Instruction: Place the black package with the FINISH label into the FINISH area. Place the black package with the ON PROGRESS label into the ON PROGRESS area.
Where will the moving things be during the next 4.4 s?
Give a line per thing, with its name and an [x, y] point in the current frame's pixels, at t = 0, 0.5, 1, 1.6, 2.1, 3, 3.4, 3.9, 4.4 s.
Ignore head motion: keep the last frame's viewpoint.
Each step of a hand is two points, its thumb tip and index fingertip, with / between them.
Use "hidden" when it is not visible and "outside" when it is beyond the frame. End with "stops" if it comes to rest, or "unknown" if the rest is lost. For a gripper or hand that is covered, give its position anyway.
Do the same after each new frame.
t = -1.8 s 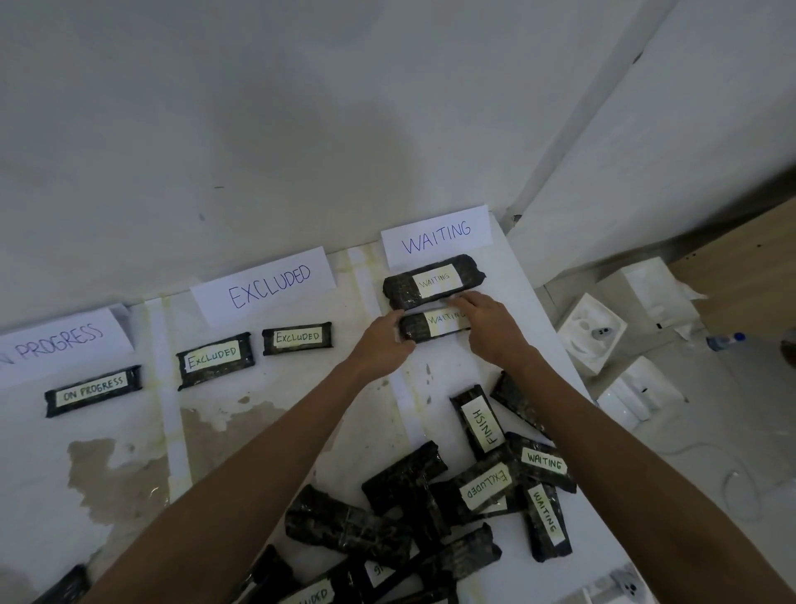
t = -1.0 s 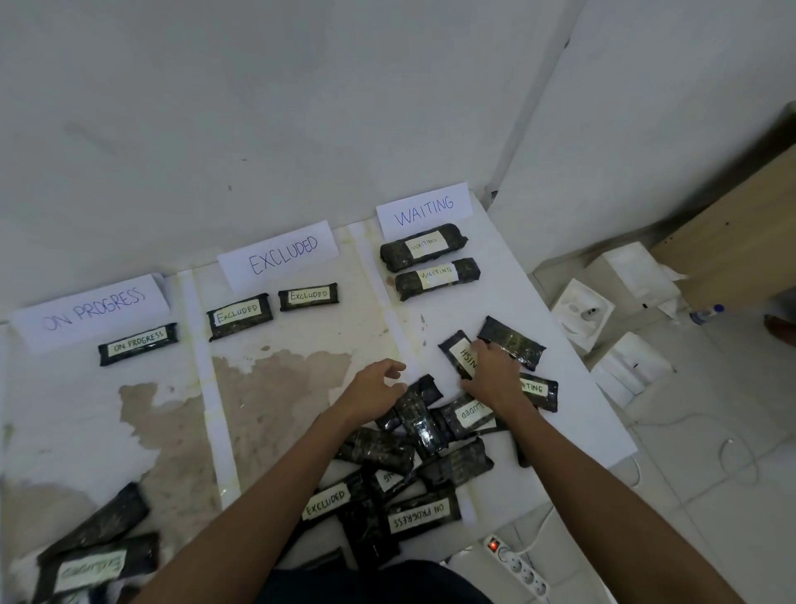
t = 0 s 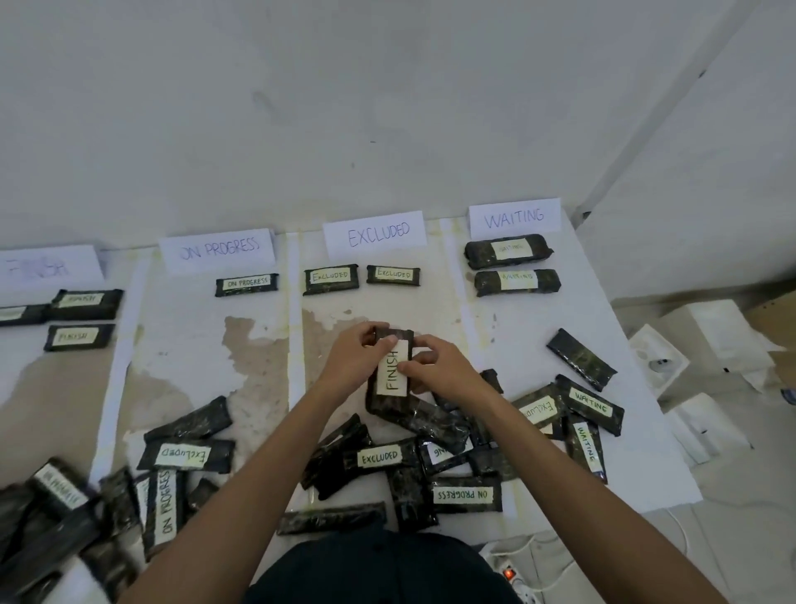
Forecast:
black FINISH package: [392, 370] [321, 356] [171, 395] [6, 404] [3, 366] [6, 356] stops
slim black ON PROGRESS package: [60, 487] [60, 487] [60, 487] [60, 487] [60, 487] [60, 487] [47, 489] [64, 432] [130, 343]
left hand: [394, 335]/[389, 323] [323, 390]/[299, 339] [153, 424]/[146, 366] outside outside outside [22, 499]/[26, 470] [36, 432]/[42, 405] [104, 335]/[109, 316]
right hand: [398, 363]/[402, 347] [323, 370]/[328, 360] [195, 399]/[218, 355] [72, 404]/[75, 369] [91, 399]/[87, 382] [41, 441]/[34, 424] [47, 510]/[69, 472] [51, 447]/[60, 420] [144, 353]/[143, 326]

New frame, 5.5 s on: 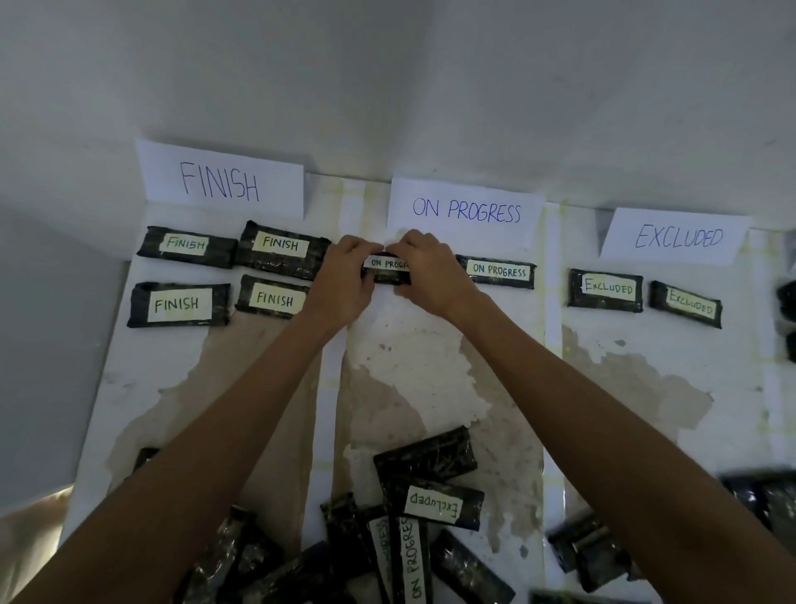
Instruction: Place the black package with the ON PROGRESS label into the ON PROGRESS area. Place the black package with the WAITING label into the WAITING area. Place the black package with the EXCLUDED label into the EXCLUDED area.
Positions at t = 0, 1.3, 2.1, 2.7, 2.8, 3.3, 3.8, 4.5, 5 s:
flat black WAITING package: [425, 456] [431, 460] [496, 437] [726, 474] [778, 467] outside outside stops
left hand: [364, 276]/[376, 246] [375, 444]/[390, 431] [482, 453]/[488, 424] [743, 476]/[717, 430] [781, 460]/[753, 423] outside/[788, 382] outside outside outside
right hand: [399, 289]/[391, 247] [465, 454]/[454, 437] [511, 448]/[529, 417] [764, 505]/[749, 452] outside outside outside outside outside

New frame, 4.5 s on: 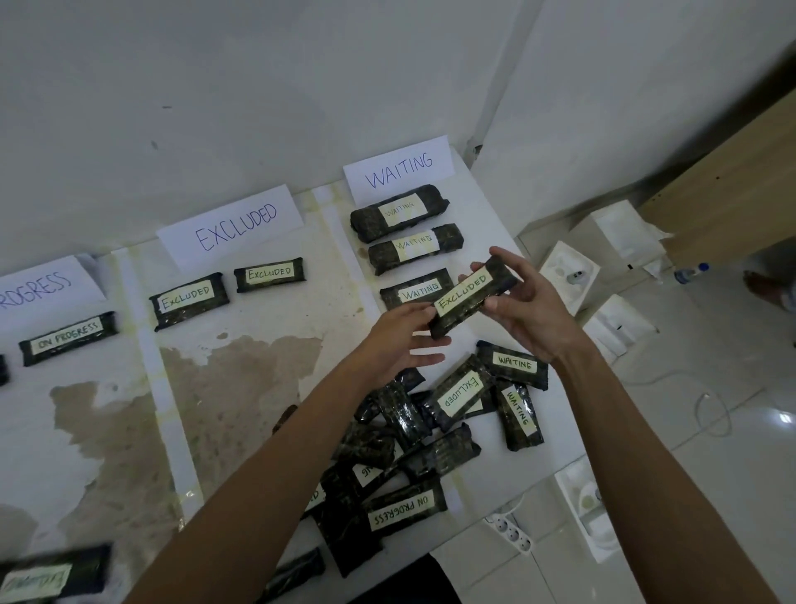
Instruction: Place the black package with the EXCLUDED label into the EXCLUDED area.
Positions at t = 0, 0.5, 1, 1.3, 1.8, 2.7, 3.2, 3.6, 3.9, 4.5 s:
black EXCLUDED package: [470, 295] [431, 327] [319, 315] [297, 309] stops
thick black EXCLUDED package: [362, 443] [362, 443] [362, 443] [362, 443] [362, 443] [279, 412] [263, 417] [213, 407] [193, 376] [215, 342]
left hand: [435, 310]/[443, 309] [397, 328]/[400, 309] [289, 322]/[280, 306] [266, 319]/[261, 301] [275, 381]/[268, 360] [268, 456]/[262, 417] [239, 443]/[236, 417] [198, 411]/[199, 405] [170, 390]/[154, 382] [182, 372]/[164, 351]
right hand: [488, 307]/[482, 256] [445, 343]/[442, 291] [333, 327]/[320, 290] [313, 325]/[302, 289] [303, 401]/[292, 361] [286, 416]/[262, 388] [277, 392]/[274, 367] [216, 447]/[224, 383] [225, 397]/[203, 355] [249, 357]/[224, 316]

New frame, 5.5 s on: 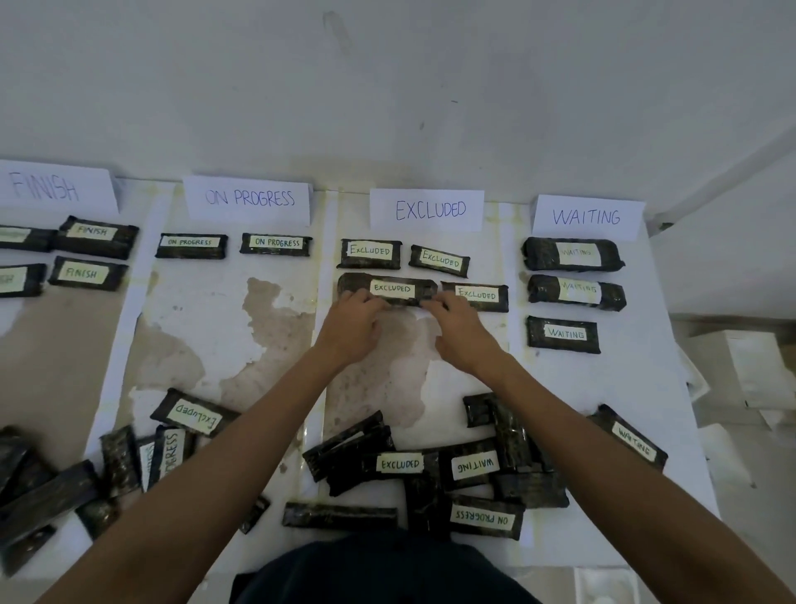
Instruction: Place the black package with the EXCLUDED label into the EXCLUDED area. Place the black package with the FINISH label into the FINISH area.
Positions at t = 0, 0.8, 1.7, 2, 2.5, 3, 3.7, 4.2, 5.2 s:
small black EXCLUDED package: [400, 463] [393, 466] [381, 321] [383, 324] [390, 326] stops
wide black FINISH package: [354, 463] [354, 463] [354, 463] [354, 463] [362, 462] [349, 442] [355, 432] [337, 411] [45, 328]
left hand: [376, 319]/[386, 303] [359, 446]/[368, 424] [349, 336]/[357, 313] [352, 338]/[354, 318] [345, 449]/[353, 424] [344, 458]/[341, 428] [339, 429]/[337, 403] [321, 397]/[320, 374] outside
right hand: [444, 331]/[424, 298] [412, 475]/[393, 436] [398, 328]/[391, 309] [401, 334]/[392, 312] [384, 479]/[366, 427] [391, 455]/[377, 439] [377, 460]/[373, 399] [354, 441]/[348, 382] [64, 353]/[77, 309]

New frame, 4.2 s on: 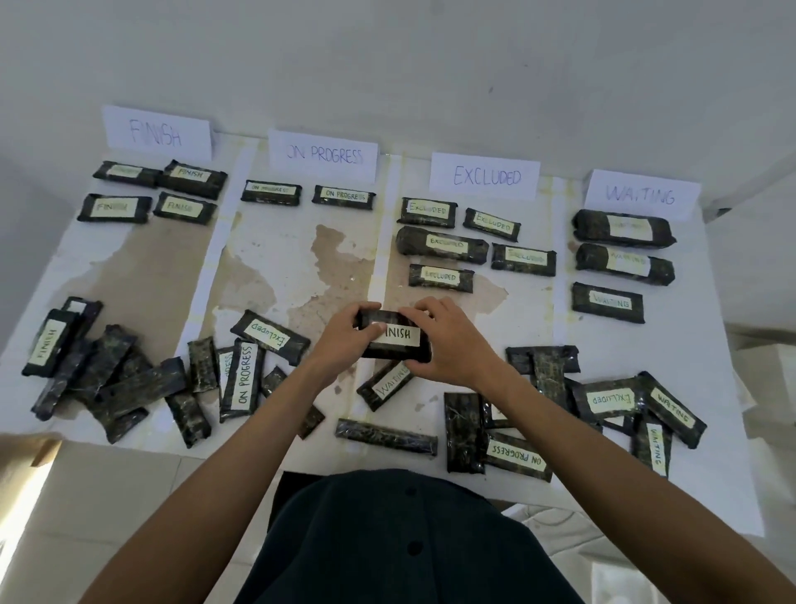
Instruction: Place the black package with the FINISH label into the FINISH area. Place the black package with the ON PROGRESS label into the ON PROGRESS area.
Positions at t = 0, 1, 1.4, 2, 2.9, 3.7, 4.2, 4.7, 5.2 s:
wide black FINISH package: [394, 335] [160, 246] stops
black FINISH package: [48, 342] [48, 342] [52, 342] [56, 340] [76, 257] [90, 255] stops
black ON PROGRESS package: [77, 316] [77, 316] [77, 316] [77, 316] [77, 316] [64, 335] [79, 331] [147, 279] [251, 220]
left hand: [382, 319]/[381, 302] [106, 264]/[94, 241] [78, 270]/[73, 247] [58, 360]/[37, 335] [57, 275]/[45, 228] [58, 351]/[52, 325] [56, 346]/[41, 333] [103, 284]/[110, 276] [224, 225]/[229, 223]
right hand: [408, 362]/[406, 310] [167, 266]/[179, 233] [169, 267]/[173, 233] [86, 314]/[82, 293] [90, 269]/[87, 243] [84, 319]/[52, 302] [103, 326]/[78, 300] [162, 293]/[156, 254] [270, 239]/[272, 209]

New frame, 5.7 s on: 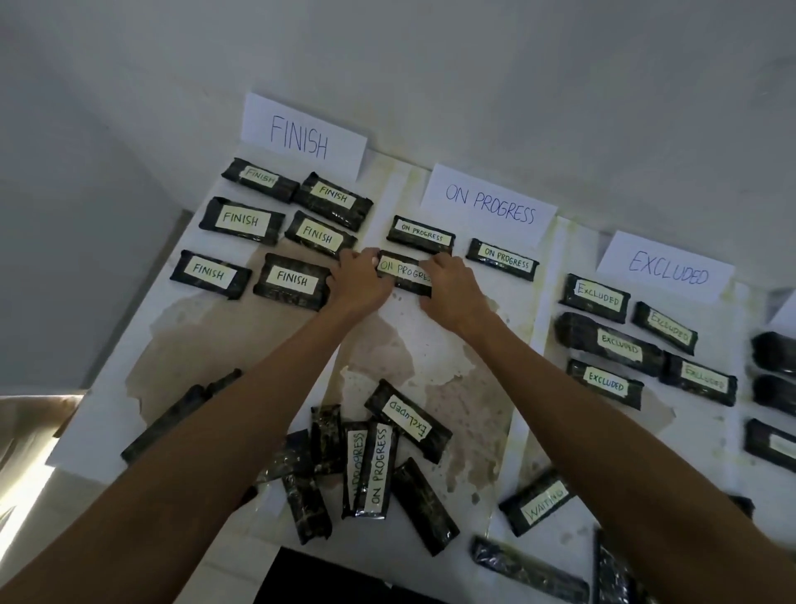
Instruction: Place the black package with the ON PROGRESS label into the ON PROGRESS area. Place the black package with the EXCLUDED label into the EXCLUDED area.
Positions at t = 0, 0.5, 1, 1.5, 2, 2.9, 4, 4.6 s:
flat black EXCLUDED package: [408, 420] [405, 416] [412, 409] [457, 431] [593, 423] [695, 415] [711, 428] [711, 428]
slim black WAITING package: [541, 502] [541, 502] [541, 502] [541, 502] [541, 502] [541, 502] [544, 507] [561, 488]
left hand: [390, 276]/[380, 258] [378, 378]/[382, 357] [403, 398]/[397, 379] [456, 407]/[470, 398] [536, 407]/[541, 392] [590, 381]/[606, 375] [529, 475]/[533, 461] [527, 466]/[529, 448]
right hand: [426, 293]/[424, 263] [413, 435]/[414, 395] [409, 434]/[424, 408] [487, 421]/[488, 395] [617, 433]/[625, 424] [682, 413]/[713, 407] [578, 512]/[553, 468] [569, 511]/[582, 472]

